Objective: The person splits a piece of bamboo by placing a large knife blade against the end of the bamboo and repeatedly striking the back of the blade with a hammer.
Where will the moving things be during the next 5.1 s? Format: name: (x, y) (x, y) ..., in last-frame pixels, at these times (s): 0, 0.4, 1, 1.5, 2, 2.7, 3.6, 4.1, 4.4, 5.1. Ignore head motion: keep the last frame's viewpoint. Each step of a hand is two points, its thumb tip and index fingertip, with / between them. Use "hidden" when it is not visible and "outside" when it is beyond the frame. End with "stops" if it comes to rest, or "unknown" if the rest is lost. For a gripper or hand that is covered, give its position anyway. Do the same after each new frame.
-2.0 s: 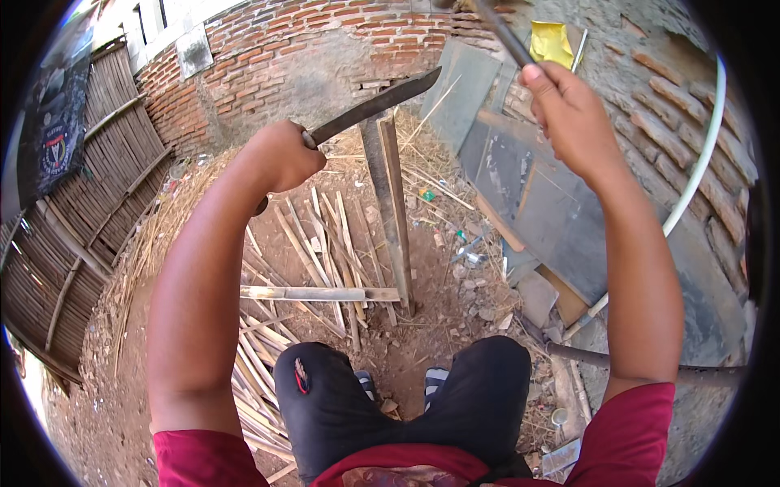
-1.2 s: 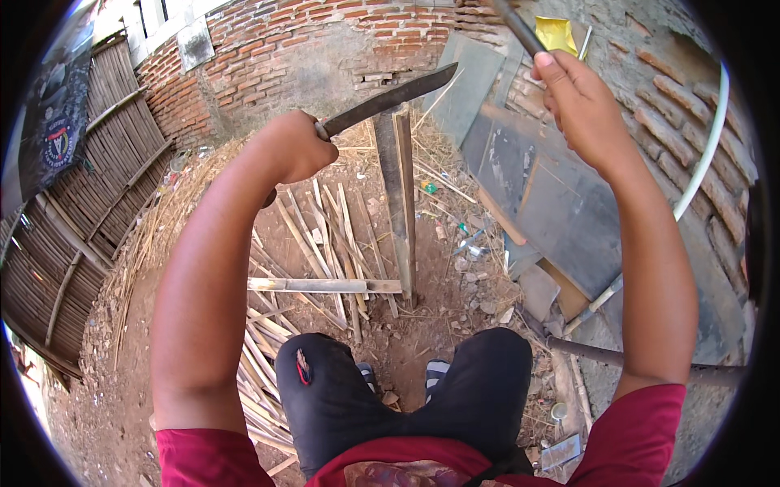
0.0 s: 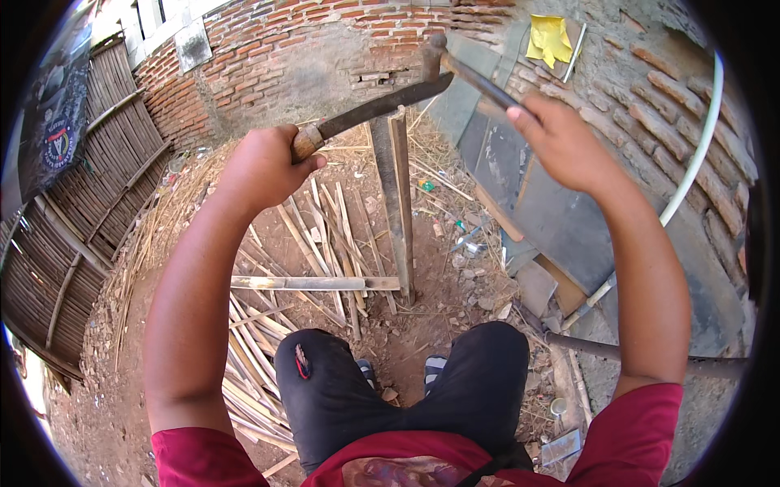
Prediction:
large knife with wooden handle: (363, 113) (368, 115) (368, 124) (379, 136) (371, 136) (381, 146) (385, 162) (383, 170) (386, 173) (390, 185)
claw hammer with dark handle: (478, 83) (481, 84) (526, 42) (484, 111) (485, 124) (476, 137) (484, 115) (520, 82) (493, 110) (477, 154)
left hand: (320, 164)/(290, 153) (316, 165)/(293, 157) (307, 173)/(295, 165) (314, 179)/(306, 173) (306, 184)/(299, 176) (314, 185)/(308, 178) (317, 198)/(313, 191) (316, 205)/(316, 199) (319, 205)/(317, 197) (322, 215)/(320, 210)
right hand: (507, 111)/(524, 124) (508, 109)/(524, 122) (543, 75)/(543, 105) (521, 120)/(533, 138) (519, 148)/(533, 167) (508, 161)/(520, 172) (520, 130)/(529, 156) (529, 116)/(530, 147) (524, 139)/(532, 166) (504, 166)/(519, 179)

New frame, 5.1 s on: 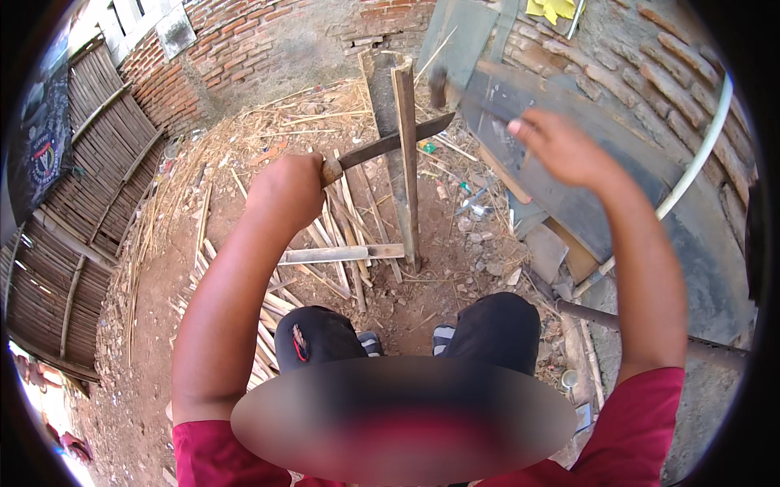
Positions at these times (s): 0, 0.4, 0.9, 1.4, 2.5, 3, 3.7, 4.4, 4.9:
large knife with wooden handle: (381, 145) (378, 151) (386, 159) (389, 161) (373, 166) (375, 167) (382, 173) stops
claw hammer with dark handle: (478, 106) (463, 122) (485, 104) (524, 75) (469, 180) (475, 124) (458, 157) (483, 129) (445, 157)
long wide bamboo piece: (409, 167) (407, 165) (414, 168) (415, 166) (395, 160) (396, 156) (406, 160) stops
left hand: (309, 184)/(307, 178) (311, 187)/(312, 183) (322, 194)/(320, 188) (325, 196)/(323, 192) (317, 207)/(315, 200) (317, 208)/(317, 205) (323, 209)/(321, 205) stops
right hand: (508, 119)/(526, 134) (493, 148)/(511, 160) (510, 137)/(518, 157) (532, 121)/(533, 139) (501, 189)/(506, 203) (499, 156)/(501, 162) (482, 178)/(488, 183) (487, 179)/(489, 183) (467, 186)/(476, 186)

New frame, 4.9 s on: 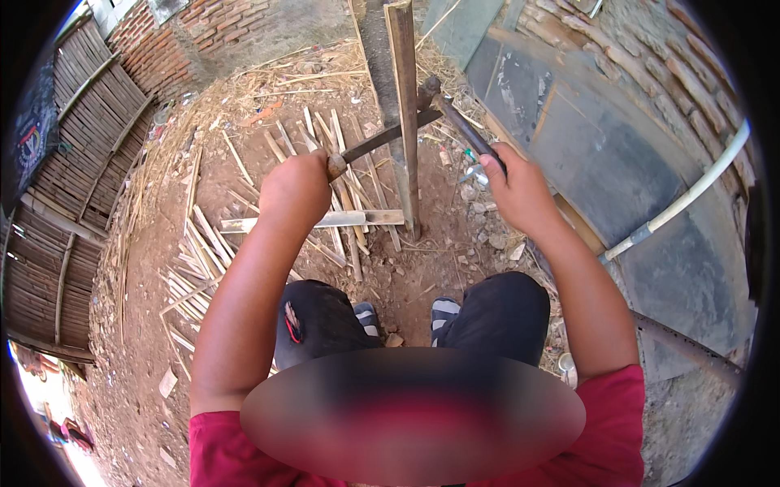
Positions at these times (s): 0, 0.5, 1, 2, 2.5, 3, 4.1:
large knife with wooden handle: (380, 139) (375, 140) (377, 143) (383, 147) (380, 152) (377, 151) (389, 157)
claw hammer with dark handle: (458, 122) (487, 100) (506, 63) (468, 137) (465, 134) (487, 92) (457, 149)
left hand: (317, 178)/(314, 172) (313, 181)/(310, 177) (314, 182)/(311, 177) (322, 184)/(320, 179) (318, 186)/(316, 180) (313, 192)/(314, 184) (329, 189)/(326, 185)
right hand: (483, 156)/(491, 157) (514, 135)/(515, 149) (524, 108)/(520, 123) (496, 158)/(501, 167) (488, 157)/(497, 166) (515, 123)/(519, 139) (484, 167)/(493, 174)

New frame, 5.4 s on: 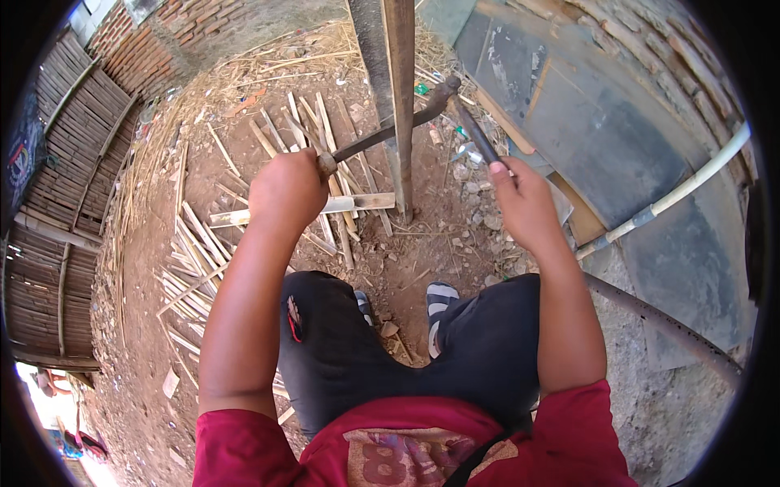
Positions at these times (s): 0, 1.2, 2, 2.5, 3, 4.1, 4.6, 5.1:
claw hammer with dark handle: (470, 125) (468, 116) (494, 90) (477, 93) (454, 129) (466, 124) (488, 109) (506, 89)
long wide bamboo piece: (402, 105) (396, 107) (406, 119) (407, 120) (416, 119) (422, 116) (408, 113) (412, 119)
left hand: (316, 176)/(302, 174) (318, 174)/(306, 169) (324, 165)/(313, 167) (318, 170)/(314, 169) (325, 167)/(320, 162) (340, 175)/(334, 171) (328, 175)/(323, 173) (329, 180)/(327, 175)
right hand: (499, 156)/(498, 151) (487, 155)/(485, 118) (496, 150)/(495, 112) (484, 157)/(480, 121) (480, 162)/(475, 133) (497, 151)/(491, 122) (503, 149)/(504, 117) (495, 148)/(499, 124)

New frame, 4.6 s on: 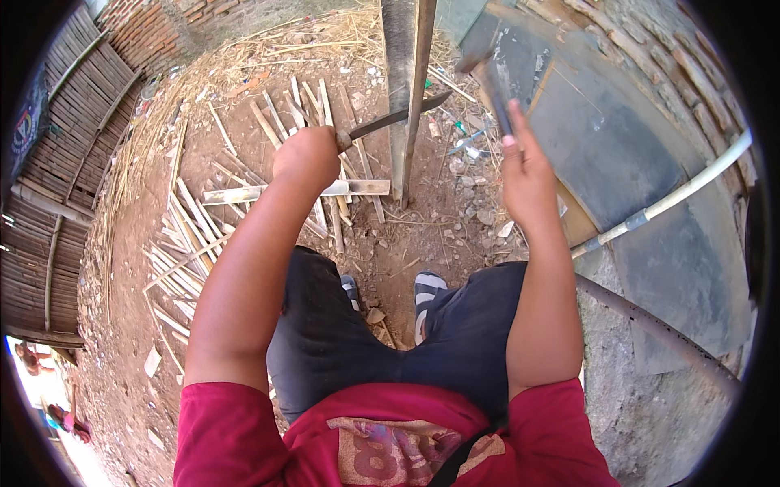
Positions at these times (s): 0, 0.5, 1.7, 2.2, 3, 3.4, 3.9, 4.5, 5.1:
large knife with wooden handle: (388, 121) (389, 126) (389, 131) (384, 129) (395, 133) (378, 139) (373, 136) (375, 140) (371, 142)
claw hammer with dark handle: (495, 97) (514, 81) (490, 96) (452, 124) (463, 127) (482, 97) (456, 99) (472, 102) (483, 93)
long wide bamboo piece: (416, 97) (419, 103) (419, 100) (412, 101) (426, 105) (409, 108) (399, 110) stops
left hand: (331, 150)/(326, 149) (332, 155)/(329, 151) (335, 164)/(333, 161) (332, 156)/(329, 154) (344, 161)/(336, 159) (338, 172)/(320, 169) (332, 171)/(322, 166) (336, 174)/(324, 169) (336, 174)/(319, 172)
right hand: (506, 137)/(509, 107) (499, 136)/(504, 114) (488, 144)/(490, 140) (470, 147)/(475, 158) (476, 151)/(480, 160) (491, 135)/(487, 152) (469, 134)/(470, 147) (487, 133)/(475, 143) (486, 132)/(473, 142)

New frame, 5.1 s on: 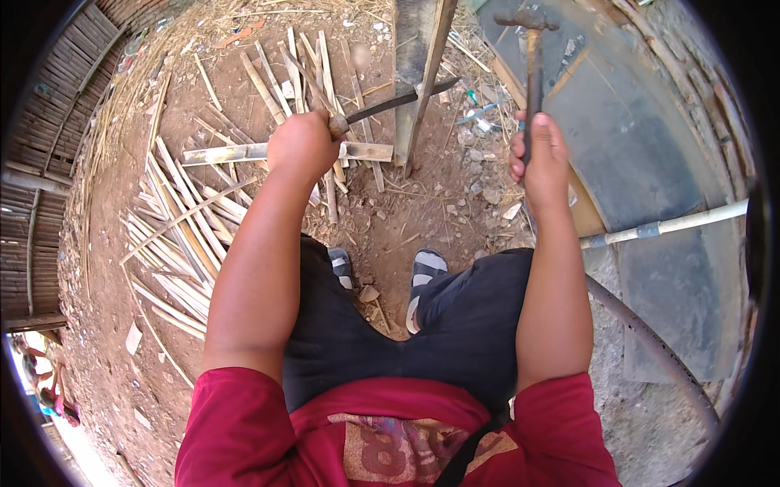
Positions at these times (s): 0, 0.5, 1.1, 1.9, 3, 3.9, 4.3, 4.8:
claw hammer with dark handle: (534, 73) (483, 102) (513, 69) (510, 73) (474, 84) (459, 103) (463, 95) (468, 119)
long wide bamboo piece: (428, 79) (439, 80) (428, 81) (424, 86) (429, 80) (409, 85) (426, 84) (416, 64)
right hand: (531, 116)/(511, 123) (510, 128)/(500, 137) (523, 112)/(505, 127) (512, 118)/(502, 132) (489, 121)/(493, 132) (478, 128)/(484, 144) (487, 115)/(494, 128) (487, 140)/(494, 156)

